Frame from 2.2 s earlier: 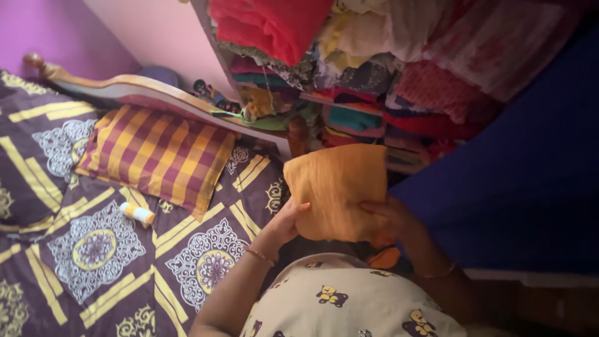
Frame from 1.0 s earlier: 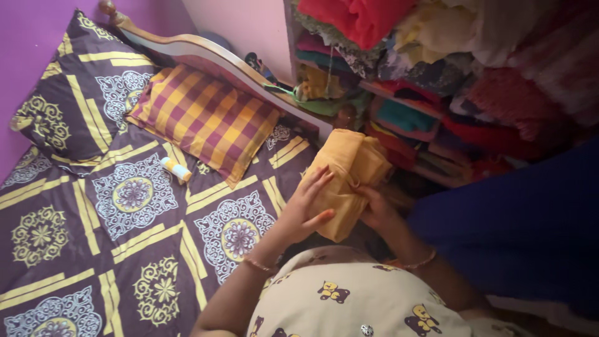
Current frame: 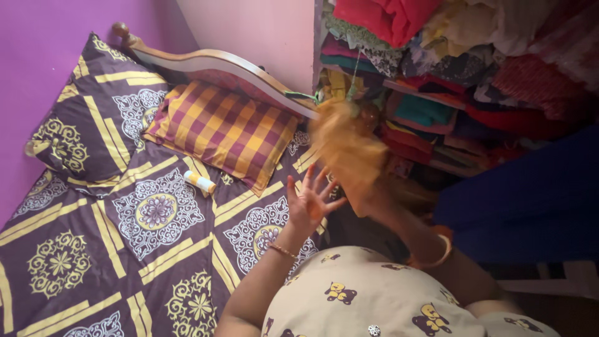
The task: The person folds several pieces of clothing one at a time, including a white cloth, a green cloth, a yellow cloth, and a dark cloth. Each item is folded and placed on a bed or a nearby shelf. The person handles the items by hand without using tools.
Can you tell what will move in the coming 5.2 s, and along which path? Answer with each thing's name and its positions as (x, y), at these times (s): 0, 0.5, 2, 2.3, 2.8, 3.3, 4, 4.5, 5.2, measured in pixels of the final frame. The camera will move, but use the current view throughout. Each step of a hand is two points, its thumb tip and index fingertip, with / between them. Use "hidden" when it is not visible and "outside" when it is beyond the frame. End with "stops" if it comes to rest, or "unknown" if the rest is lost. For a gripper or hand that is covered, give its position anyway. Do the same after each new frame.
folded orange-yellow cloth: (346, 154) (297, 185) (340, 189) (368, 184) (414, 156) (546, 79) hidden hidden hidden
left hand: (298, 178)/(326, 174) (282, 180)/(310, 172) (283, 178)/(316, 165) (317, 162)/(341, 149) (393, 158)/(390, 133) (382, 176)/(376, 163) (367, 188)/(357, 179) (350, 208)/(342, 199) outside
right hand: (346, 183)/(347, 158) (304, 242)/(288, 203) (352, 205)/(347, 192) (382, 188)/(376, 182) (427, 159)/(417, 154) (521, 61)/(538, 57) (484, 57)/(495, 53) (456, 90)/(464, 85) unknown

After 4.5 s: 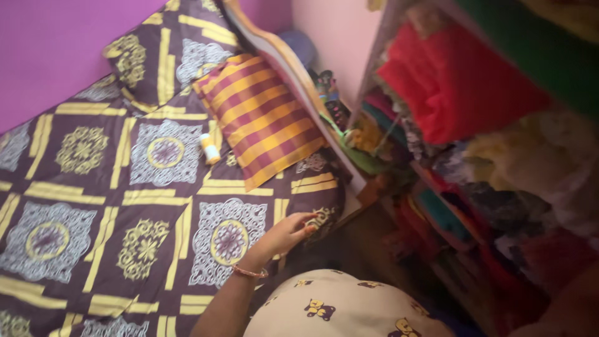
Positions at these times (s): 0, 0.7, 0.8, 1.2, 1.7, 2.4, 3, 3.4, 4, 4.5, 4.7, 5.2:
left hand: (312, 230)/(314, 216) (137, 288)/(125, 270) (110, 308)/(98, 291) outside outside outside outside outside unknown

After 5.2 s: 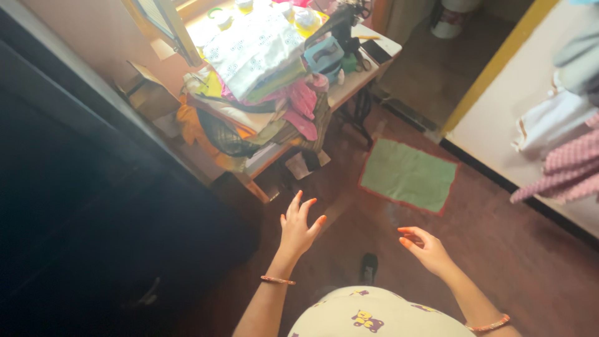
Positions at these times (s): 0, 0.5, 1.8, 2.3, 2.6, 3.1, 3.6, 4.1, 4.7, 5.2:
white cloth with blue pattern and border: (253, 51) (253, 51) (258, 98) (240, 83) (299, 106) (346, 137) (328, 156) (321, 159) (290, 176) (291, 181)
left hand: (324, 218)/(314, 200) (331, 169)/(321, 151) (295, 116)/(277, 81) (242, 88)/(232, 75) (286, 113)/(279, 99) (324, 133)/(328, 123) (288, 118)/(304, 114) (290, 121)/(299, 120) (259, 146)/(266, 138) (262, 161)/(273, 152)
right hand: (402, 240)/(401, 230) (383, 195)/(381, 187) (340, 147)/(336, 139) (324, 154)/(317, 149) (326, 159)/(317, 155) (347, 118)/(339, 121) (366, 84)/(365, 86) (348, 84)/(367, 71) (351, 93)/(362, 78) (310, 150)/(293, 135)

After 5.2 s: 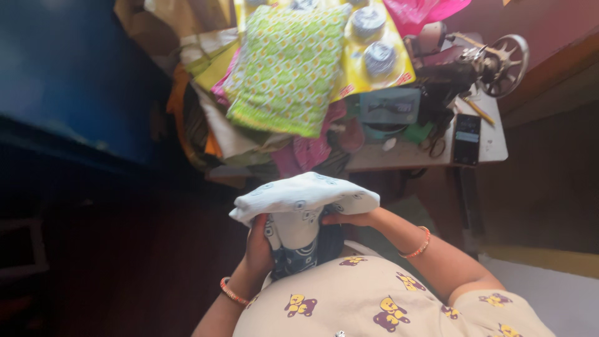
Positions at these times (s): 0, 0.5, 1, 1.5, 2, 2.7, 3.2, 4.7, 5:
white cloth with blue pattern and border: (301, 215) (215, 294) outside outside outside hidden hidden outside outside
left hand: (262, 211)/(282, 201) (187, 331)/(193, 305) outside outside outside unknown
right hand: (324, 221)/(314, 191) (249, 271)/(246, 256) (129, 332)/(129, 335) outside outside unknown

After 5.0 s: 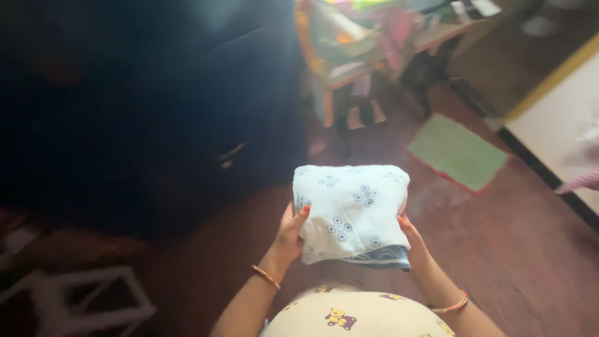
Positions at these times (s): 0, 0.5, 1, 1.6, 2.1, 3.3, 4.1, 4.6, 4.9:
white cloth with blue pattern and border: (352, 213) (380, 174) (399, 110) outside outside outside hidden hidden hidden
left hand: (306, 208)/(312, 197) (355, 155)/(358, 138) (367, 109)/(360, 82) (351, 4)/outside (367, 58)/(363, 35) (528, 317)/(550, 309) outside outside outside
right hand: (396, 218)/(381, 205) (413, 178)/(409, 172) (429, 131)/(434, 112) outside (425, 96)/(438, 77) outside outside outside outside

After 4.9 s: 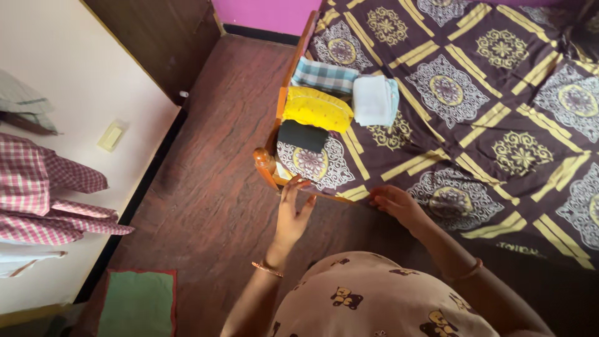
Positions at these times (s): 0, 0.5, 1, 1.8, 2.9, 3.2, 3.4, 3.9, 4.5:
folded plain white cloth: (373, 100) (373, 100) (373, 100) (373, 100) (373, 100) (373, 100) (376, 92) (378, 100) (357, 89)
left hand: (313, 197)/(308, 182) (295, 170)/(288, 157) (320, 136)/(316, 125) (319, 130)/(316, 126) (309, 134)/(307, 131) (307, 144)/(305, 141) (307, 145)/(305, 141) (329, 131)/(333, 131) (326, 95)/(354, 101)
right hand: (378, 197)/(372, 192) (356, 169)/(351, 167) (370, 131)/(366, 133) (366, 116)/(369, 118) (375, 124)/(387, 118) (369, 120)/(366, 105) (369, 118)/(367, 105) (387, 109)/(386, 103) (330, 145)/(335, 106)

